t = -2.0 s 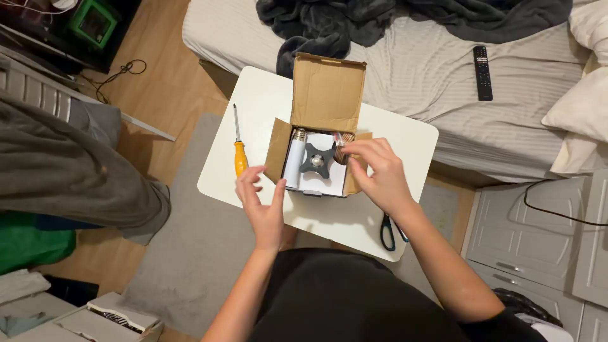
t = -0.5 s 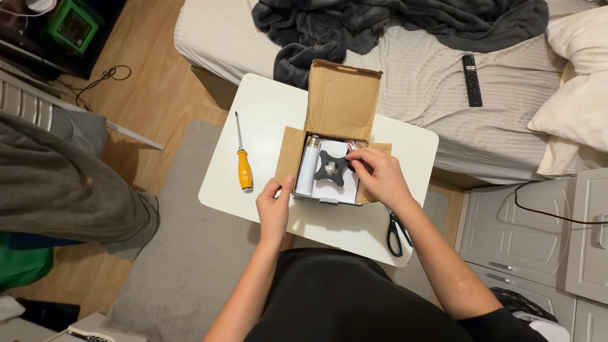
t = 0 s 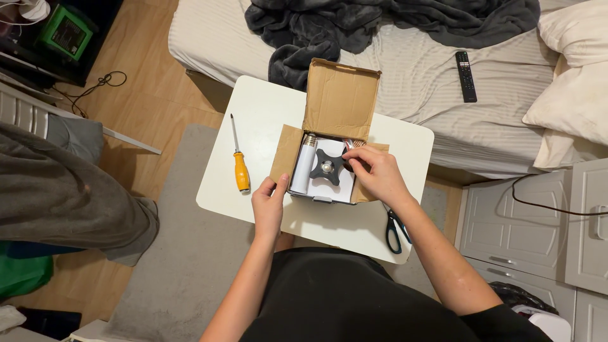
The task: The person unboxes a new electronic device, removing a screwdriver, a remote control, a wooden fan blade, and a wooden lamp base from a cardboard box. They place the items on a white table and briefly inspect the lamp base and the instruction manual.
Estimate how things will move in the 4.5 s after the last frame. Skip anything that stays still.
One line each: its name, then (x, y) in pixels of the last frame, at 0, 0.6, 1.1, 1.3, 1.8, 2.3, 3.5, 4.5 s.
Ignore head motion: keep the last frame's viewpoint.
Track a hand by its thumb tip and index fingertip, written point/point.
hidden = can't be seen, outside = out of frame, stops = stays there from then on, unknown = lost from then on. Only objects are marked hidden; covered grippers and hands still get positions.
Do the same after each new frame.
right hand: (353, 161)/(348, 156) (352, 158)/(346, 154) (351, 159)/(346, 154) (351, 159)/(346, 155) (351, 159)/(346, 155) (351, 159)/(346, 154) (322, 143)/(320, 136) (313, 142)/(313, 133)

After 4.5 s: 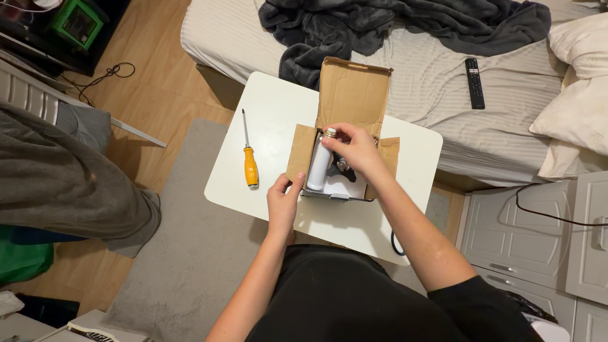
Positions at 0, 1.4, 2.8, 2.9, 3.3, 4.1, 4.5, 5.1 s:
white cylindrical bulb socket extender: (321, 161) (364, 123) (332, 144) (333, 140) (334, 136) (256, 104) (268, 118) (265, 115)
left hand: (301, 175)/(305, 177) (302, 174)/(291, 161) (325, 153)/(308, 121) (313, 155)/(285, 119) (315, 154)/(302, 129) (264, 112)/(255, 98) (274, 129)/(268, 117) (265, 133)/(254, 113)
right hand: (324, 142)/(324, 132) (376, 124)/(360, 128) (360, 150)/(346, 142) (365, 145)/(356, 134) (351, 138)/(353, 117) (331, 128)/(325, 115) (330, 152)/(325, 144) (352, 151)/(347, 142)

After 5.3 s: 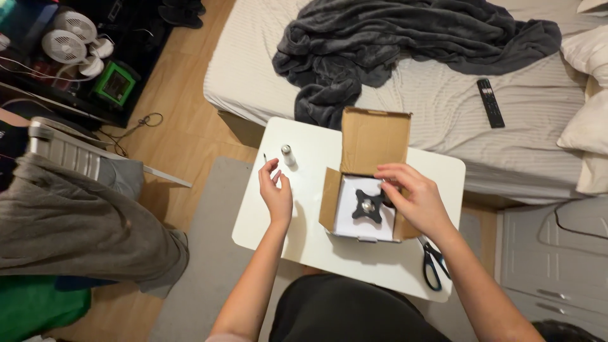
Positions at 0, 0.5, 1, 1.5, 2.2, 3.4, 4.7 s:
left hand: (282, 176)/(277, 161) (334, 211)/(323, 191) (332, 208)/(332, 208) (331, 209)/(330, 209) (332, 207)/(334, 199) (334, 210)/(333, 200) (340, 206)/(339, 211)
right hand: (384, 186)/(379, 177) (391, 188)/(385, 179) (371, 218)/(372, 189) (417, 167)/(409, 154) (395, 195)/(389, 184) (412, 171)/(411, 154) (412, 174)/(407, 167)

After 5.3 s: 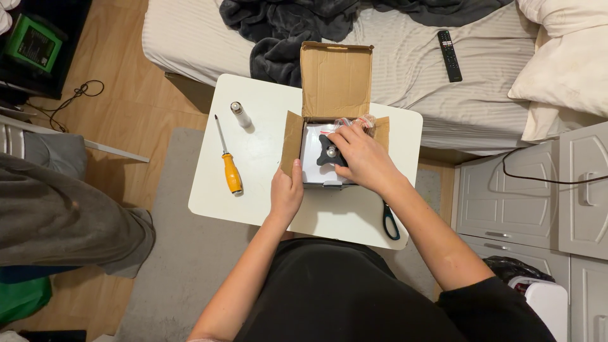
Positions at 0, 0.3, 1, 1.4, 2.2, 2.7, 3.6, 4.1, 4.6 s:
black four-armed bracket: (331, 152) (334, 146) (333, 145) (329, 151) (331, 154) (334, 132) (251, 121) (250, 138) (254, 149)
left hand: (297, 161)/(300, 168) (296, 161)/(299, 167) (299, 157)/(299, 153) (298, 157)/(299, 155) (299, 158)/(299, 152) (306, 163)/(282, 132) (253, 143)/(246, 106) (250, 157)/(245, 129) (253, 163)/(251, 142)
right hand: (335, 170)/(328, 134) (340, 160)/(332, 132) (336, 161)/(334, 133) (333, 166)/(333, 135) (329, 171)/(329, 136) (333, 150)/(331, 109) (271, 145)/(256, 98) (276, 141)/(270, 126) (305, 135)/(301, 125)

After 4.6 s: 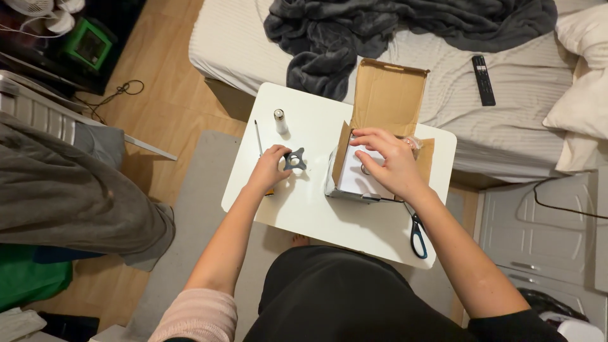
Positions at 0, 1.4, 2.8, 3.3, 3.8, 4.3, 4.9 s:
plastic bag of wooden fan blades: (411, 145) (411, 145) (411, 145) (411, 145) (411, 145) (411, 145) (413, 158)
left hand: (290, 174)/(291, 153) (340, 174)/(344, 174) (329, 166)/(339, 169) (335, 166)/(342, 168) (333, 167)/(335, 164) (336, 170)/(339, 172) (336, 170)/(339, 172)
right hand: (358, 154)/(355, 145) (372, 176)/(385, 157) (373, 260)/(367, 252) (369, 248)/(356, 238) (374, 205)/(383, 196) (379, 172)/(379, 157) (402, 157)/(409, 136)

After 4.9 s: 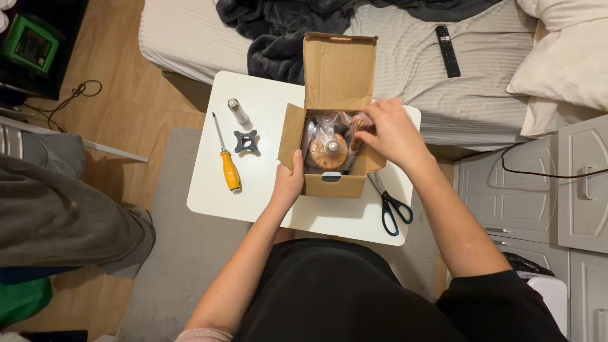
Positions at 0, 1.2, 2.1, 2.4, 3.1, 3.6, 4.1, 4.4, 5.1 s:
plastic bag of wooden fan blades: (359, 131) (369, 87) (360, 122) (360, 125) (337, 125) (344, 121) (335, 138) (330, 138) (243, 139)
left hand: (299, 153)/(304, 155) (273, 132)/(268, 109) (282, 139)/(280, 110) (289, 146)/(285, 123) (269, 115)/(266, 103) (317, 141)/(317, 123) (308, 145)/(314, 134) (303, 144)/(307, 131) (245, 163)/(239, 135)
right hand: (358, 133)/(363, 111) (440, 72)/(445, 40) (415, 111)/(422, 90) (419, 114)/(422, 88) (391, 150)/(381, 127) (342, 177)/(336, 145) (349, 143)/(340, 137) (347, 141)/(337, 133) (269, 148)/(260, 143)

